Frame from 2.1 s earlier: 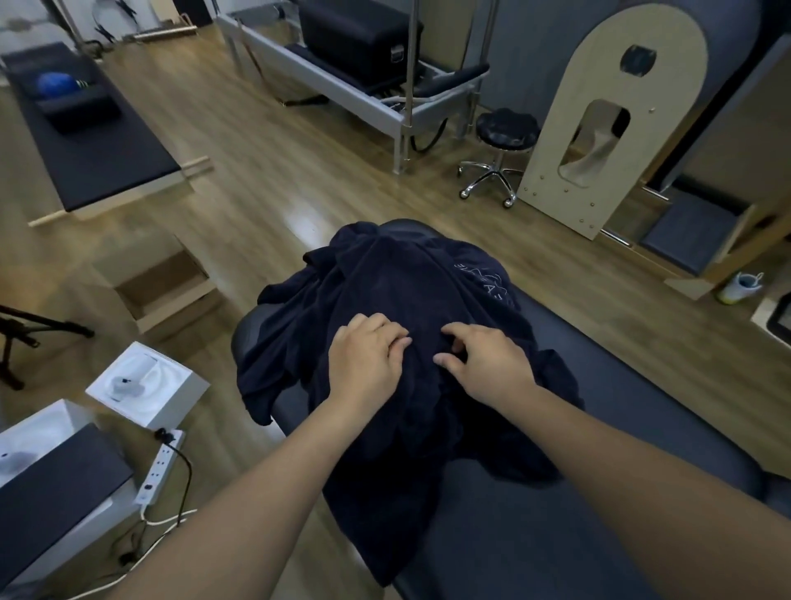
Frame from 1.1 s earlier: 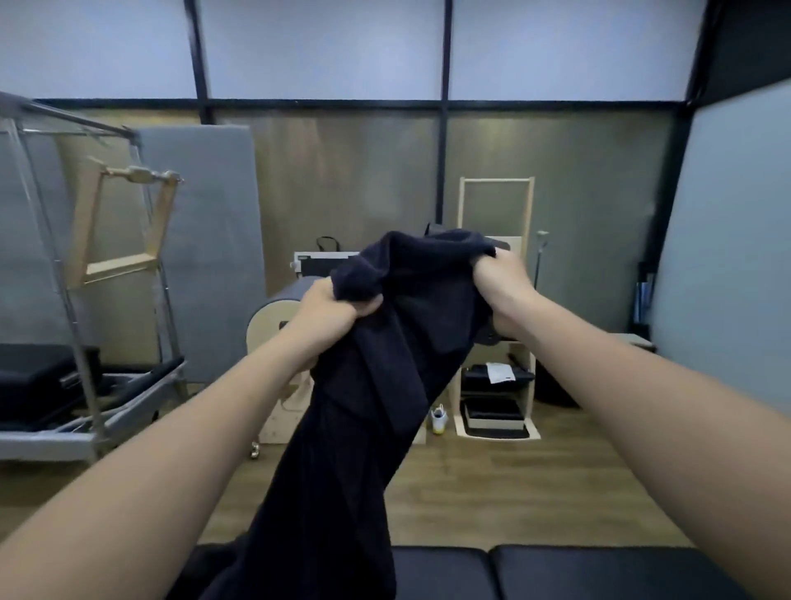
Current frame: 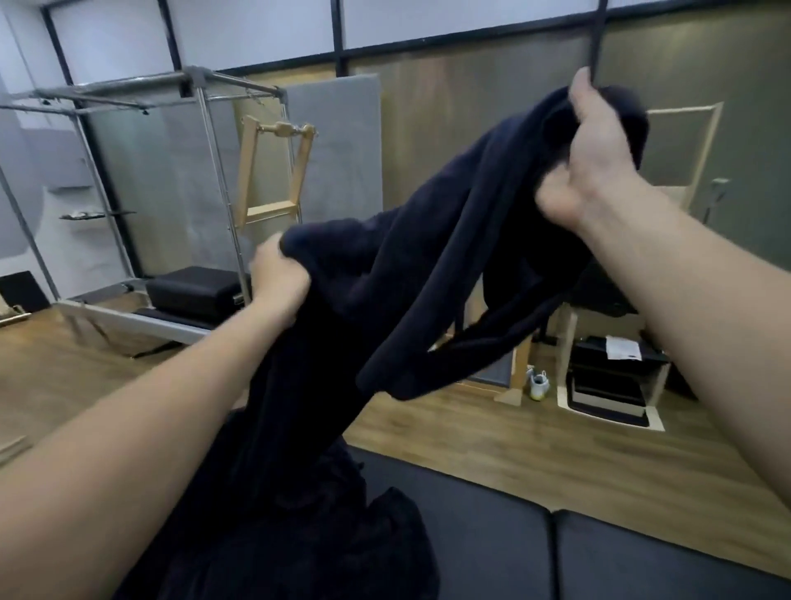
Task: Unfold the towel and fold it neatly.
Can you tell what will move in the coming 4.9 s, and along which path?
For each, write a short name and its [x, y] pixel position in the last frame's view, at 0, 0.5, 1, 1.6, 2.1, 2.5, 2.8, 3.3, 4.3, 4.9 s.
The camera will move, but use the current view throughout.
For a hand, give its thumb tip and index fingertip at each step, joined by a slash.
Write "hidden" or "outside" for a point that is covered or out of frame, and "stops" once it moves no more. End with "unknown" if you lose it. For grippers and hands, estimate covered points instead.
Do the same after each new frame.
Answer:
dark navy towel with white logo: [395, 297] [543, 290] [690, 405] outside [726, 491] [662, 502] [725, 472] outside [777, 517] [675, 543]
left hand: [295, 256]/[305, 250] [578, 132]/[578, 113] [639, 239]/[652, 249] [686, 119]/[687, 119] [644, 330]/[613, 282] [509, 367]/[514, 365] [496, 432]/[496, 412] [707, 580]/[715, 575] [682, 382]/[736, 413] [463, 279]/[457, 281]
right hand: [565, 77]/[524, 113] [655, 74]/[588, 95] outside/[789, 239] outside outside outside/[774, 350] outside outside outside outside

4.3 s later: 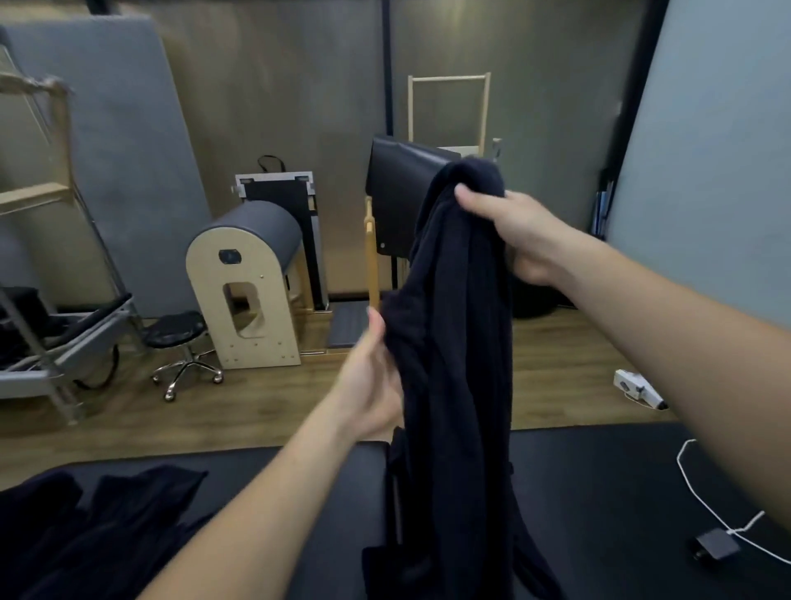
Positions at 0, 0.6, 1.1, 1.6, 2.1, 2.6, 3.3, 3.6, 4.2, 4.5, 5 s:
dark navy towel with white logo: [451, 396] [408, 439] [409, 459] [399, 479] [396, 457] [347, 505] [325, 507] [362, 502] [385, 480] [360, 485] [344, 508]
left hand: [388, 311]/[435, 326] [207, 251]/[203, 255] [222, 336]/[212, 331] [407, 282]/[416, 275] [307, 221]/[336, 205] [193, 343]/[214, 347] [285, 545]/[294, 539] [362, 464]/[367, 456] [381, 399]/[384, 402] [326, 466]/[325, 464] [315, 548]/[308, 536]
right hand: [453, 187]/[452, 198] [668, 240]/[662, 224] [574, 236]/[563, 226] [423, 280]/[400, 253] [443, 381]/[452, 375] [512, 437]/[502, 429] [359, 572]/[372, 550] [433, 501]/[431, 497] [479, 493]/[471, 483] [380, 507]/[403, 465] [407, 586]/[396, 580]

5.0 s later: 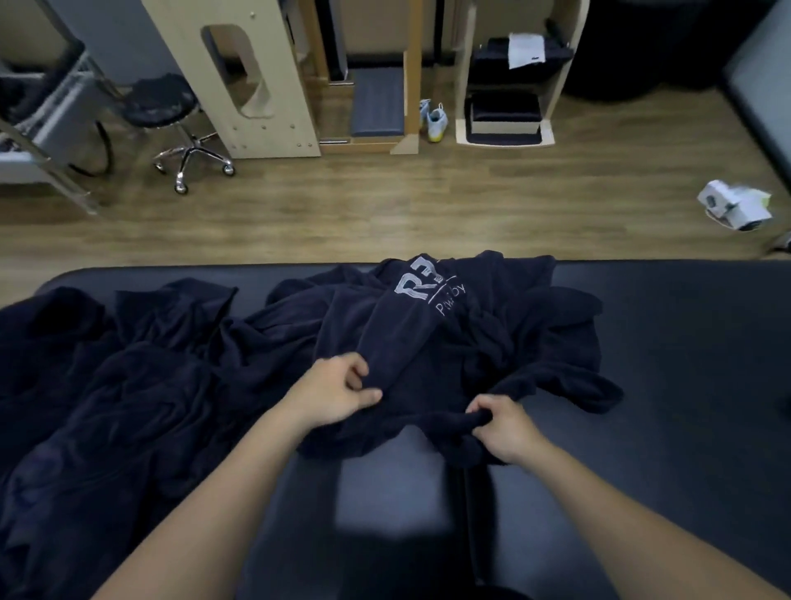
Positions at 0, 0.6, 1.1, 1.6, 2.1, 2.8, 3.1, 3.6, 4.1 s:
dark navy towel with white logo: [408, 353] [426, 370] [380, 380] [368, 381] [389, 381] [376, 400] [358, 415] [380, 441] [416, 458]
left hand: [379, 395]/[368, 380] [472, 404]/[492, 405] [272, 315]/[280, 320] [365, 451]/[377, 446] [433, 395]/[435, 369] [452, 403]/[436, 387] [436, 456]/[444, 452] [414, 367]/[398, 326] [448, 348]/[457, 308]
right hand: [481, 430]/[471, 427] [567, 469]/[588, 433] [567, 428]/[557, 433] [493, 462]/[490, 473] [518, 536]/[516, 546] [494, 420]/[484, 426] [445, 445]/[435, 449] [432, 399]/[426, 398] [455, 316]/[435, 282]

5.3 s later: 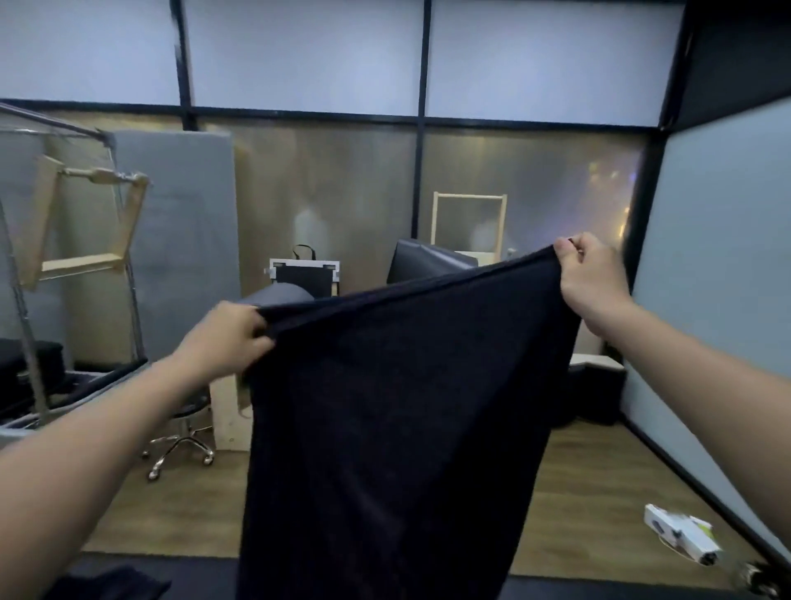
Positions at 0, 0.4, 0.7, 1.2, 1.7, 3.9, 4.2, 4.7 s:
dark navy towel with white logo: [402, 445] [438, 480] [426, 510] [395, 519] [415, 501] outside [387, 569] [394, 569]
left hand: [269, 335]/[255, 341] [269, 441]/[279, 434] [250, 424]/[260, 435] [383, 318]/[390, 285] [390, 416]/[393, 391] [163, 374]/[197, 357] [326, 362]/[355, 361] [347, 358]/[368, 351]
right hand: [562, 237]/[558, 255] [616, 192]/[610, 222] [618, 273]/[610, 295] [404, 343]/[412, 320] [447, 277]/[446, 271] [490, 317]/[499, 347] [346, 378]/[359, 385] [369, 368]/[374, 383]

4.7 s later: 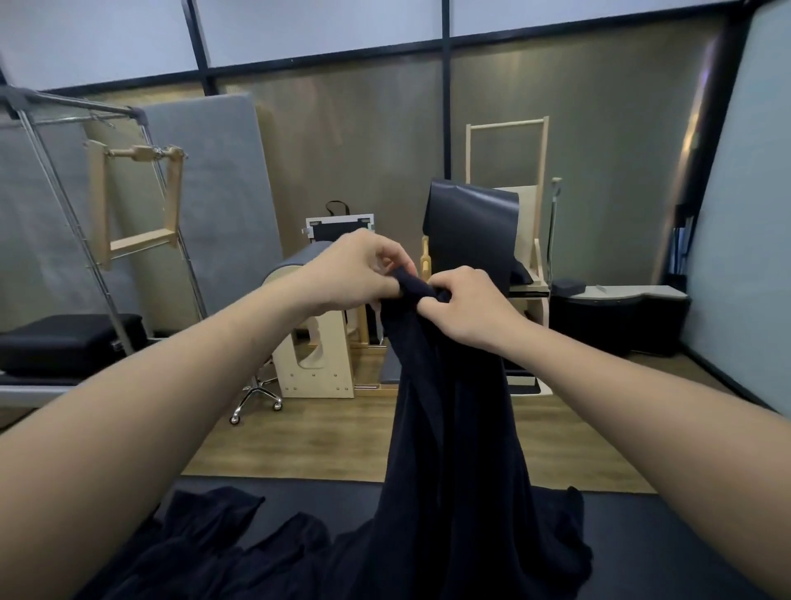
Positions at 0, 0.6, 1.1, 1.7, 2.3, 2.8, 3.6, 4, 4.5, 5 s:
dark navy towel with white logo: [457, 470] [438, 434] [447, 456] [426, 429] [433, 454] [446, 388] [448, 387] [465, 385] [481, 411] [506, 469]
left hand: [396, 289]/[416, 280] [403, 197]/[428, 196] [358, 230]/[384, 243] [317, 204]/[319, 213] [293, 181]/[272, 158] [407, 222]/[429, 181] [427, 221]/[400, 189] [394, 372]/[417, 358] [318, 392]/[344, 372] [418, 555]/[471, 530]
right hand: [418, 298]/[424, 312] [396, 241]/[387, 222] [422, 230]/[421, 246] [423, 271]/[438, 274] [447, 208]/[457, 259] [426, 202]/[418, 187] [442, 188]/[437, 192] [510, 147]/[506, 142] [616, 202]/[613, 207] [553, 239]/[545, 242]

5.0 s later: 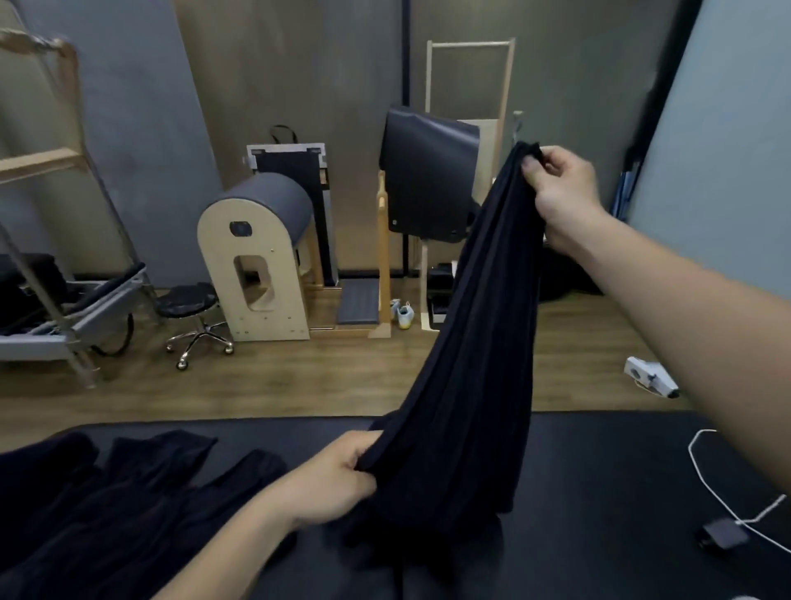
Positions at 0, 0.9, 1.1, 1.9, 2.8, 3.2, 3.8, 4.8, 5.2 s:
dark navy towel with white logo: [463, 396] [421, 381] [421, 387] [438, 396] [441, 411] [438, 427] [442, 438] [437, 457] [435, 446]
left hand: [374, 482]/[428, 455] [259, 302]/[262, 306] [261, 336]/[265, 334] [332, 408]/[312, 423] [277, 351]/[292, 321] [268, 364]/[292, 294] [276, 344]/[301, 353] [300, 382]/[321, 345] [286, 387]/[308, 332]
right hand: [523, 157]/[515, 159] [563, 158]/[553, 168] [559, 166]/[543, 176] [517, 165]/[515, 172] [580, 224]/[567, 229] [582, 305]/[573, 306] [603, 364]/[596, 352] [566, 426]/[517, 400] [587, 403]/[536, 385]

